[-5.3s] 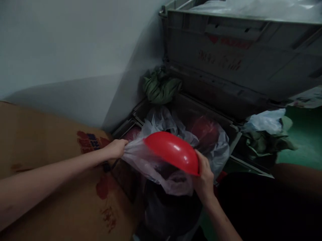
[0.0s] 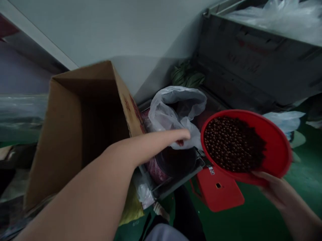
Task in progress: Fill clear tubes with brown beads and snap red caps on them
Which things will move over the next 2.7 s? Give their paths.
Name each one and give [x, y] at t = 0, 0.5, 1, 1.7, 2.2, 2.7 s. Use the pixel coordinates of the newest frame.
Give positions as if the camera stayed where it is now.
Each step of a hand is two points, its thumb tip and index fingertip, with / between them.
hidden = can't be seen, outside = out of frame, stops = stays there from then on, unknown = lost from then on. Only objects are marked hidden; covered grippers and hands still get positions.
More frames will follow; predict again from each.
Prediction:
red plastic bowl: [245, 147] [203, 174] [191, 156] [186, 152] [195, 173] [240, 107]
translucent plastic bag of brown beads: [176, 115] [186, 117] [183, 117] [182, 121] [178, 143] [187, 120]
left hand: [191, 142]/[188, 146] [202, 109]/[204, 114] [198, 116]/[200, 120] [199, 125]/[200, 129] [176, 128]/[178, 126] [176, 100]/[169, 84]
right hand: [250, 171]/[254, 164] [214, 192]/[215, 185] [200, 172]/[200, 166] [192, 173]/[199, 160] [205, 202]/[214, 188] [254, 126]/[265, 116]

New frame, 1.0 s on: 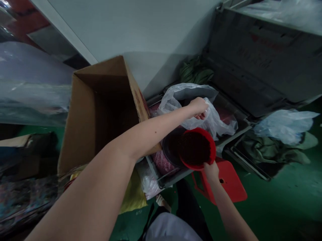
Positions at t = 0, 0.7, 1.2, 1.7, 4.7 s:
red plastic bowl: [197, 149] [192, 144] [201, 163] [249, 101] hidden
translucent plastic bag of brown beads: [192, 109] [191, 113] [189, 126] [196, 113] hidden
left hand: [207, 108]/[208, 111] [207, 116]/[208, 120] [188, 114]/[189, 114] [186, 93]/[180, 78] unknown
right hand: [205, 163]/[206, 159] [198, 163]/[205, 152] [210, 188]/[218, 176] [262, 118]/[274, 109] unknown

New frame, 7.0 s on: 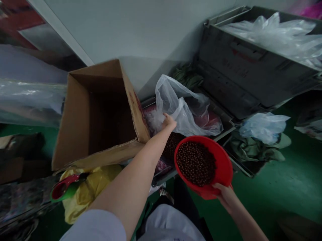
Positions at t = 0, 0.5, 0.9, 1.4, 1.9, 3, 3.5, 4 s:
red plastic bowl: [203, 165] [191, 148] [188, 144] [184, 144] [181, 145] [230, 146] [249, 149] [235, 97]
translucent plastic bag of brown beads: [180, 108] [182, 106] [180, 110] [180, 110] [180, 110] [180, 110] [192, 107] [191, 106]
left hand: [177, 123]/[168, 118] [177, 102]/[179, 105] [167, 138]/[166, 142] [149, 191]/[148, 195] [148, 199]/[148, 202] [175, 157]/[179, 141] [194, 90]/[193, 92] [189, 105]/[190, 107]
right hand: [212, 184]/[213, 177] [197, 163]/[198, 159] [193, 158]/[195, 153] [190, 159]/[195, 151] [187, 160]/[193, 151] [228, 165]/[229, 162] [247, 161]/[252, 158] [238, 111]/[246, 106]

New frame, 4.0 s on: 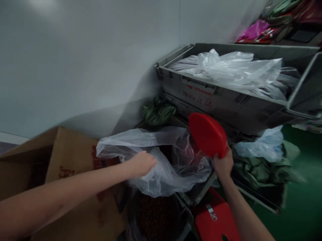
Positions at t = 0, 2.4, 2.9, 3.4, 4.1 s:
red plastic bowl: [208, 135] [255, 179] [207, 162] [177, 151] [175, 154]
translucent plastic bag of brown beads: [156, 161] [181, 151] [178, 157] [174, 163] [174, 163]
left hand: [150, 166]/[151, 169] [197, 151]/[200, 141] unknown
right hand: [216, 153]/[224, 144] [244, 194]/[255, 194] unknown

